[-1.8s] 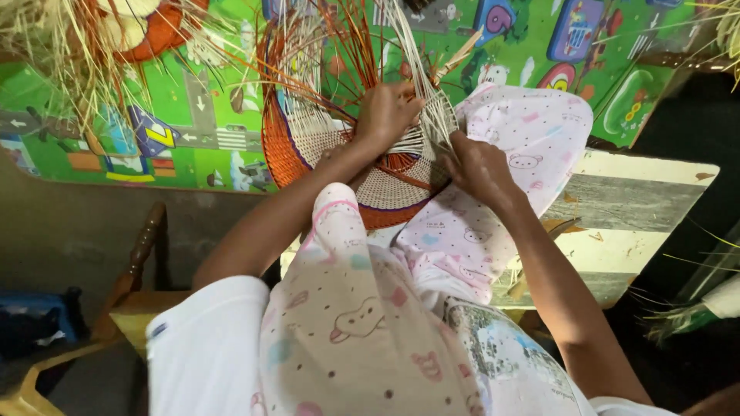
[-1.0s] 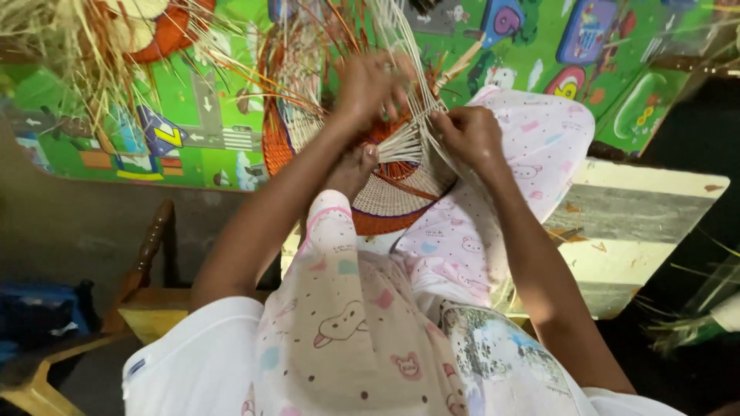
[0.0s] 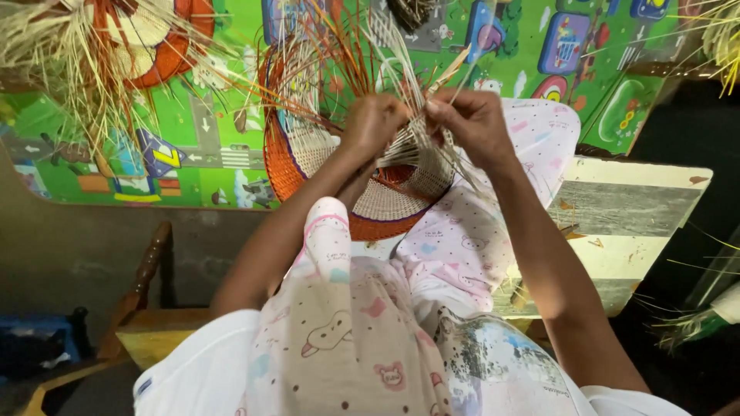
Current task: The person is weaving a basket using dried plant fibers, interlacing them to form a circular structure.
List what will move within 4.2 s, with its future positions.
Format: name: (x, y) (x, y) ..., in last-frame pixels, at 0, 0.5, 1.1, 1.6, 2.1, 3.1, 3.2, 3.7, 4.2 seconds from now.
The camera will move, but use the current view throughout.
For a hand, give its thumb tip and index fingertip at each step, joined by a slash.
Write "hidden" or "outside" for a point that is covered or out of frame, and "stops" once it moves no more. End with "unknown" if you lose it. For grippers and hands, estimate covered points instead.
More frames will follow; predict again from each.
left hand: (408, 116)/(404, 117) (412, 128)/(408, 112) (403, 126)/(415, 114) (405, 121)/(405, 84) (408, 104)/(407, 116) (415, 119)/(409, 107) (410, 124)/(408, 109) (408, 122)/(411, 90) (416, 116)/(410, 97)
right hand: (432, 107)/(430, 115) (419, 128)/(429, 126) (421, 87)/(425, 92) (430, 128)/(438, 134) (416, 118)/(415, 114) (416, 104)/(418, 110) (430, 91)/(434, 83) (430, 124)/(434, 130) (429, 117)/(439, 119)

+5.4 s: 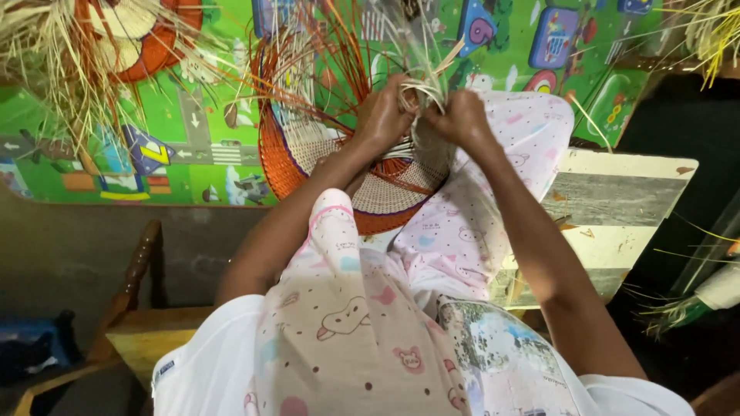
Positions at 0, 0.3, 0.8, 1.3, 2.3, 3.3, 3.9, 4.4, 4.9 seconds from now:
left hand: (418, 108)/(410, 86) (421, 115)/(416, 100) (413, 117)/(418, 114) (409, 113)/(399, 115) (420, 110)/(398, 108) outside/(324, 4) (394, 143)/(420, 93) (413, 110)/(419, 90) (423, 127)/(423, 130)
right hand: (427, 115)/(440, 119) (435, 111)/(448, 115) (424, 99)/(431, 78) (419, 99)/(421, 99) (430, 106)/(435, 105) (466, 198)/(468, 202) (497, 182)/(491, 179) (425, 43)/(433, 35) (416, 151)/(413, 159)

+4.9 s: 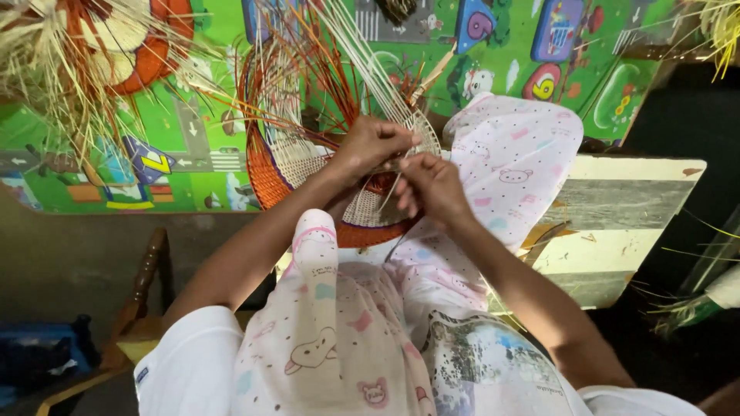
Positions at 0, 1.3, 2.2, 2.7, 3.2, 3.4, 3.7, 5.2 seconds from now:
left hand: (413, 137)/(415, 139) (395, 144)/(396, 152) (388, 76)/(377, 94) (381, 73)/(362, 93) (350, 95)/(340, 104) (324, 139)/(315, 147) (324, 138)/(320, 145) (396, 126)/(409, 120)
right hand: (407, 162)/(404, 169) (438, 111)/(434, 118) (556, 81)/(548, 67) (429, 113)/(413, 109) (423, 105)/(421, 119) (424, 110)/(422, 116) (427, 110)/(424, 116) (416, 108)/(419, 111)

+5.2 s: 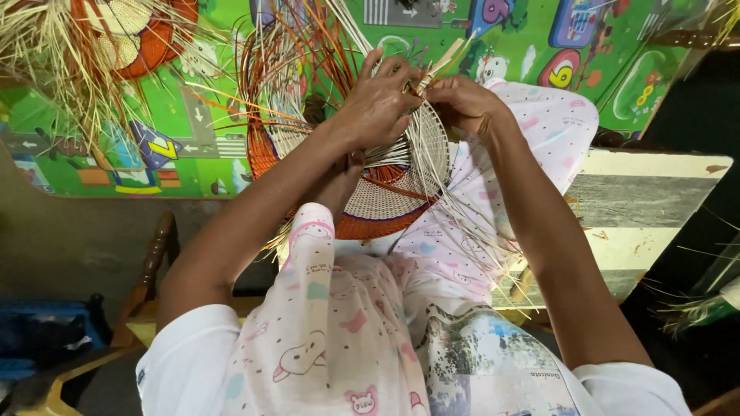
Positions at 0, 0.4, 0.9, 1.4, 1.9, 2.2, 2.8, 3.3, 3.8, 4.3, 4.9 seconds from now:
left hand: (404, 116)/(418, 109) (417, 101)/(409, 110) (398, 96)/(391, 96) (414, 94)/(413, 88) (419, 103)/(413, 90) (419, 93)/(400, 93) (411, 88)/(411, 63) (407, 93)/(412, 60) (413, 95)/(414, 67) (412, 116)/(396, 129) (289, 205)/(286, 209)
right hand: (426, 97)/(429, 100) (446, 90)/(447, 90) (433, 100)/(429, 98) (429, 104)/(426, 103) (459, 83)/(458, 85) (569, 50)/(564, 55) (435, 108)/(423, 98) (434, 102)/(429, 94) (463, 113)/(464, 110) (331, 269)/(331, 265) (367, 157)/(369, 150)

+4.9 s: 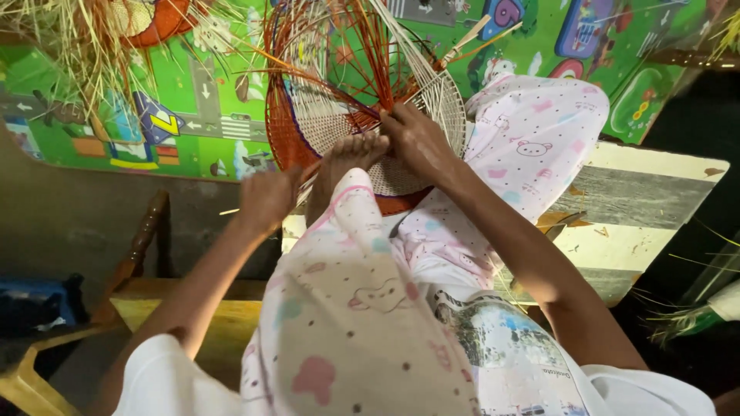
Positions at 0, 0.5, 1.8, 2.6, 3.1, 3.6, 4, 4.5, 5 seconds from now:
left hand: (299, 177)/(294, 182) (356, 156)/(350, 152) (424, 91)/(424, 82) (424, 90)/(424, 85) (421, 91)/(414, 57) (421, 86)/(420, 88) (423, 89)/(420, 72) (425, 90)/(418, 97) (426, 96)/(412, 99)
right hand: (382, 132)/(384, 126) (440, 103)/(455, 105) (422, 68)/(420, 77) (426, 67)/(427, 70) (438, 114)/(447, 119) (424, 82)/(436, 78) (435, 92)/(452, 95) (433, 89)/(442, 89) (428, 91)/(442, 96)

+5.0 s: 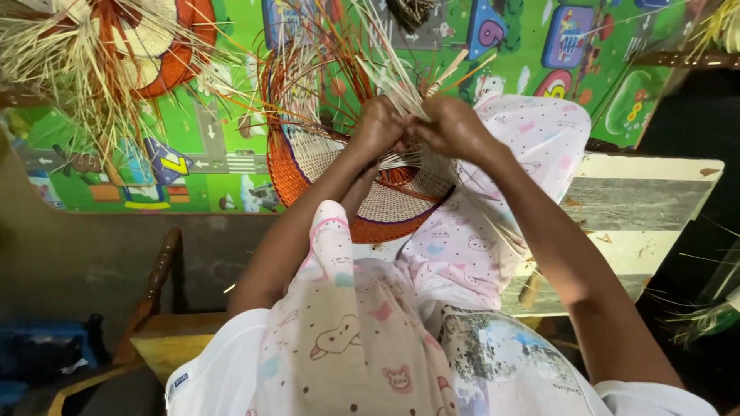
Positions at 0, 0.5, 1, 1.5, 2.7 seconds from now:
left hand: (414, 128)/(402, 131) (411, 120)/(414, 110) (409, 113)/(410, 129) (410, 119)/(416, 106) (418, 110)/(404, 117)
right hand: (415, 126)/(429, 129) (420, 132)/(440, 137) (429, 106)/(435, 85) (419, 104)/(424, 96) (413, 108)/(417, 105)

